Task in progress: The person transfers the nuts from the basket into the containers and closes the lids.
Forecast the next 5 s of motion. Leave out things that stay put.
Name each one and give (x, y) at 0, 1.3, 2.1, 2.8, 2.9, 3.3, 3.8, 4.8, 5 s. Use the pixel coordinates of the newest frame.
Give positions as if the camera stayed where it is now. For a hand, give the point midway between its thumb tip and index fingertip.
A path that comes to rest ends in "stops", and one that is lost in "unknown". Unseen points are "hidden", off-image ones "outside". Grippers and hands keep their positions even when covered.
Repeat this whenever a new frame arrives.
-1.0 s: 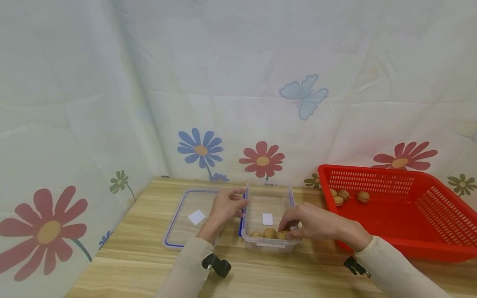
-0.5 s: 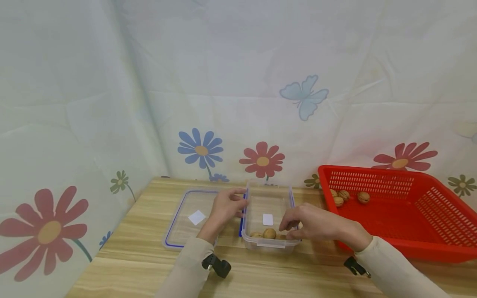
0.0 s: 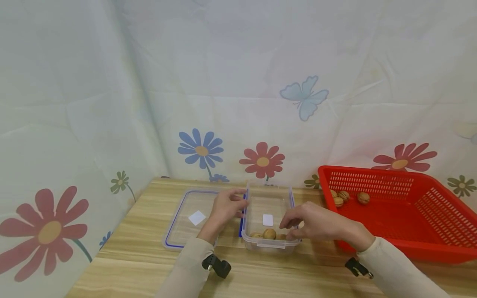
right hand: (277, 232) (318, 186) (339, 175) (348, 181) (349, 182) (353, 186) (353, 194) (353, 200) (352, 198)

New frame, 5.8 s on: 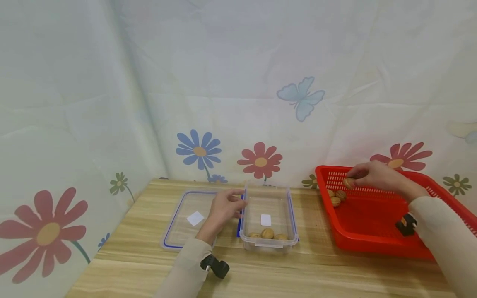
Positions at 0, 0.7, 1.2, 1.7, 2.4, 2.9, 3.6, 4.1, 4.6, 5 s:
walnut: (349, 182) (339, 174) (327, 176) (311, 181) (281, 195) (267, 205) (258, 216) (255, 223) (252, 225) (251, 225)
right hand: (338, 180) (330, 173) (320, 174) (305, 181) (276, 193) (262, 202) (252, 214) (249, 220) (247, 222) (246, 223)

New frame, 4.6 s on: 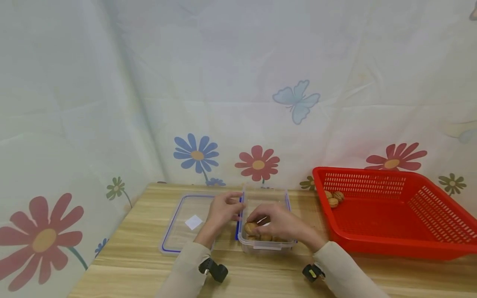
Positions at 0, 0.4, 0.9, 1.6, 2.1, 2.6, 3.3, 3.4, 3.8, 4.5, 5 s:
right hand: (245, 225) (244, 226) (244, 226) (245, 225) (250, 219) (254, 211) (280, 191) (285, 188) (304, 172) (323, 158) (327, 169)

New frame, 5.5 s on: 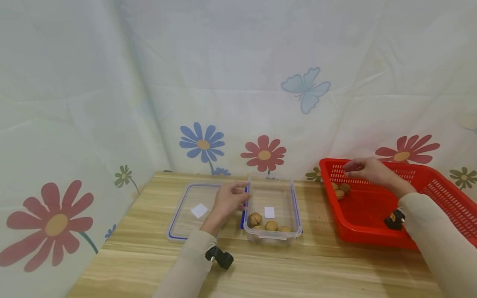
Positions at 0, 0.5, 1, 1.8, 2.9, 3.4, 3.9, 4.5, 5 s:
walnut: (344, 188) (344, 188) (345, 188) (345, 190) (347, 191) (347, 190) (346, 184) (344, 173) (339, 162)
right hand: (336, 172) (336, 178) (336, 183) (335, 189) (336, 189) (336, 189) (335, 183) (336, 173) (332, 162)

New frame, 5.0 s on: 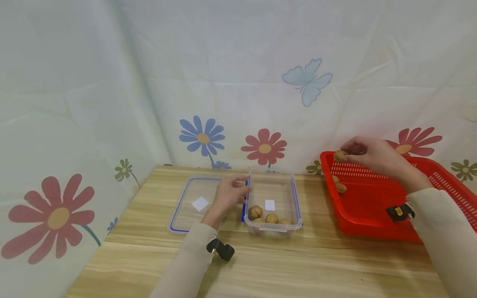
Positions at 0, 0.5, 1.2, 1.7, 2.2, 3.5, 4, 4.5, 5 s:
walnut: (341, 156) (328, 156) (301, 170) (291, 177) (283, 184) (269, 205) (268, 207) stops
right hand: (333, 156) (322, 156) (298, 170) (287, 177) (279, 184) (264, 204) stops

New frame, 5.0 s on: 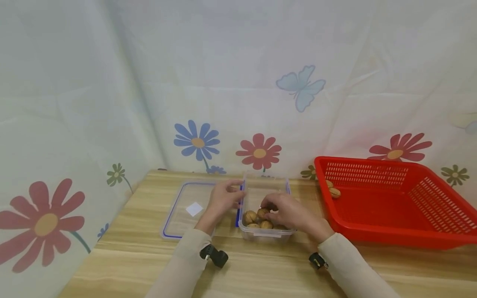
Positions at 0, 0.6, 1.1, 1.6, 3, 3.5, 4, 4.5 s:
right hand: (257, 211) (257, 213) (257, 210) (258, 206) (318, 153) (324, 163) (325, 175) (324, 181)

